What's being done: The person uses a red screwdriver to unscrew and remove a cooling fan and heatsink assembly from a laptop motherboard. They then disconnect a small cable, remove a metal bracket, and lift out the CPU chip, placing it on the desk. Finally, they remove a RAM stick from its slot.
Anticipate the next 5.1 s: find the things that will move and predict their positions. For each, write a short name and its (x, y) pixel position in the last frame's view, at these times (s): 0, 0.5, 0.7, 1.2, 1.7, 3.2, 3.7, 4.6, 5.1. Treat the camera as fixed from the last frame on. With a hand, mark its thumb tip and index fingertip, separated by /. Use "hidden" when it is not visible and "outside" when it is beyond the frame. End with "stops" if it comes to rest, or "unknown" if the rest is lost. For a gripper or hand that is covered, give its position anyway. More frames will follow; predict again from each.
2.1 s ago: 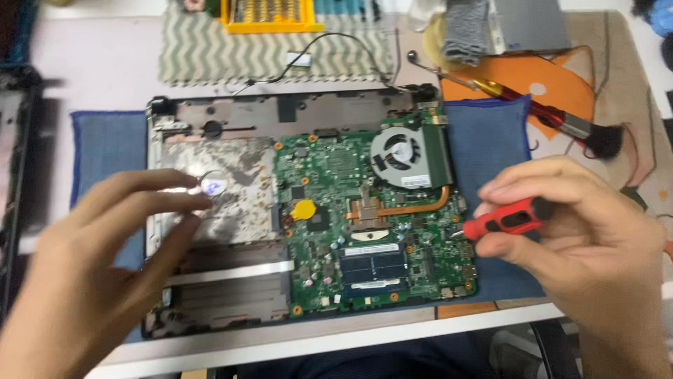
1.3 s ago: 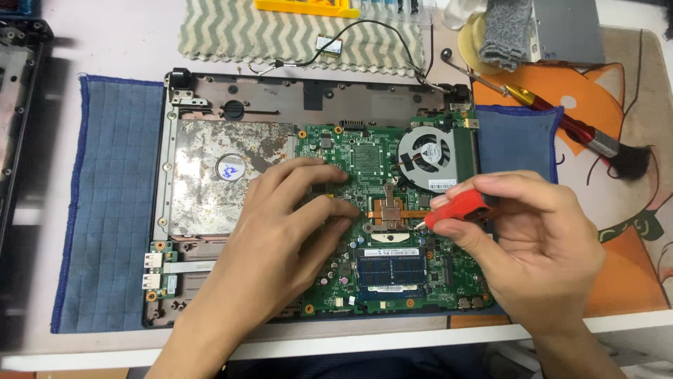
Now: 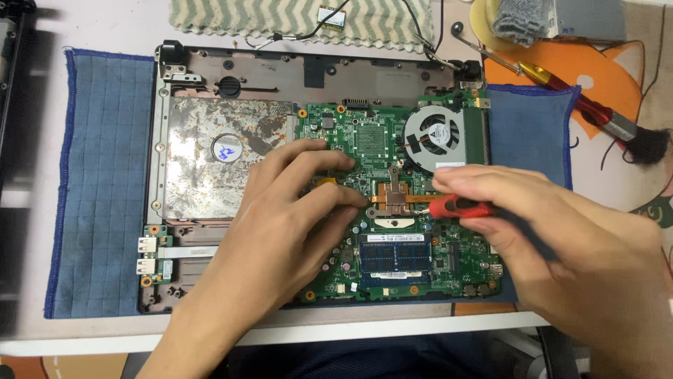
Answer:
red screwdriver: (454, 207) (439, 206) (442, 207) (447, 208) (461, 190) hidden (400, 202) (393, 200) (388, 199)
right hand: (472, 207)/(451, 174) (417, 232)/(482, 208) (463, 230)/(420, 217) (477, 223)/(459, 236) (434, 260)/(424, 206) (365, 251)/(418, 222) (430, 219)/(415, 244) (366, 239)/(402, 214) (398, 213)/(412, 230)

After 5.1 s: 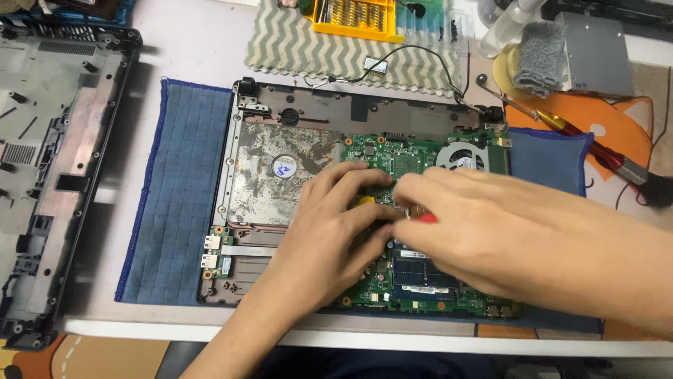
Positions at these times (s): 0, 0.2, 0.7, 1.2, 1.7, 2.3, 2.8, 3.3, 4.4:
red screwdriver: (425, 218) (434, 216) hidden hidden hidden hidden hidden hidden (451, 163)
right hand: (433, 230)/(446, 245) (403, 245)/(435, 230) (478, 227)/(436, 241) (470, 230)/(451, 245) (449, 199)/(444, 186) (430, 190)/(484, 189) (422, 204)/(449, 176) (423, 204)/(469, 178) (488, 185)/(468, 196)

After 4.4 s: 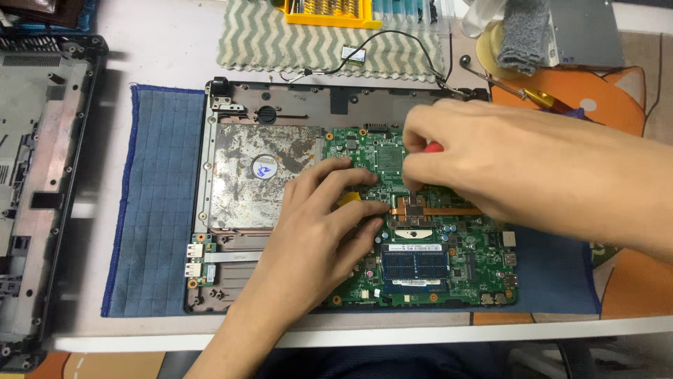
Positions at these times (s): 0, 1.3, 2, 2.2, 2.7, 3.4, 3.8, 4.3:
red screwdriver: (432, 149) (454, 220) (468, 215) (535, 109) (428, 178) (404, 203) (419, 202) hidden
left hand: (381, 223)/(384, 207) (382, 222)/(388, 210) (380, 221)/(389, 209) (381, 221)/(394, 208) (376, 215)/(392, 211) (371, 208)/(392, 205) stops
right hand: (472, 170)/(451, 183) (458, 242)/(491, 235) (468, 233)/(441, 214) (510, 134)/(511, 117) (436, 180)/(405, 164) (411, 178)/(419, 184) (411, 172)/(428, 174) (418, 169)/(431, 176)

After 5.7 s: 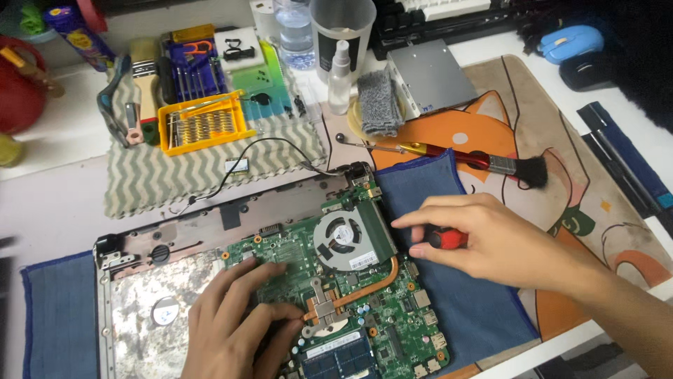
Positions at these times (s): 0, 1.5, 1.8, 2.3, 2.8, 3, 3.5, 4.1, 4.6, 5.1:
red screwdriver: (446, 239) (424, 256) (407, 260) (421, 261) (416, 257) (410, 255) (415, 252) (422, 244) (421, 241) (419, 239)
right hand: (413, 252)/(391, 229) (403, 272)/(422, 230) (399, 276)/(397, 241) (423, 278)/(406, 248) (402, 267)/(411, 233) (428, 246)/(410, 230) (422, 259)/(422, 228) (452, 240)/(421, 217) (412, 256)/(428, 224) (432, 240)/(432, 228)

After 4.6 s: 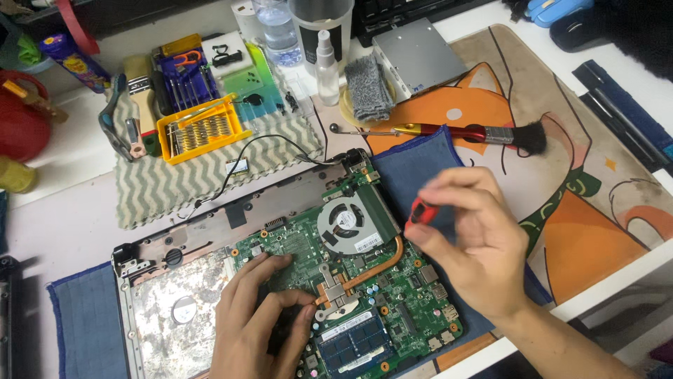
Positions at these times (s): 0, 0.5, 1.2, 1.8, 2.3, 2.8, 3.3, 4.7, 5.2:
red screwdriver: (421, 215) (419, 213) (419, 205) (430, 205) (440, 237) (443, 241) (432, 237) (297, 94) (305, 88)
right hand: (413, 231)/(425, 197) (431, 213)/(430, 201) (430, 208)/(427, 176) (428, 213)/(429, 174) (410, 241)/(409, 238) (415, 241)/(416, 245) (412, 243)/(418, 249) (280, 108)/(290, 118) (290, 98)/(300, 103)

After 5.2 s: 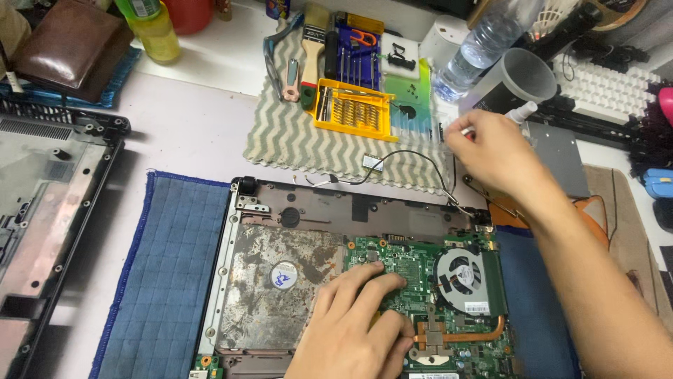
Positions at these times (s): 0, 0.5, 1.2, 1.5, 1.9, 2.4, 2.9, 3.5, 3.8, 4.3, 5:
red screwdriver: (469, 134) (582, 293) (619, 306) (636, 311) (659, 320) outside outside outside outside (669, 304) (652, 272)
cooling fan and copper heatsink assembly: (469, 292) (469, 292) (524, 294) (538, 286) (576, 256) (576, 307) (596, 333) (548, 273) (603, 208) (560, 161) (577, 170)
left hand: (413, 334)/(400, 334) (419, 335)/(412, 336) (529, 344)/(527, 350) (643, 345)/(630, 338) (549, 299)/(541, 299) (587, 313)/(550, 265) (626, 336)/(600, 325) (608, 336)/(630, 322) (480, 283)/(518, 253) (382, 276)/(384, 267) (315, 292)/(318, 284)
right hand: (451, 134)/(450, 141) (537, 275)/(522, 280) (518, 350)/(522, 296) (559, 329)/(579, 307) (611, 277)/(588, 278) (621, 328)/(593, 343) (603, 342)/(581, 339) (634, 346)/(577, 346) (664, 284)/(636, 270) (608, 188)/(596, 195) (603, 245)/(593, 233)

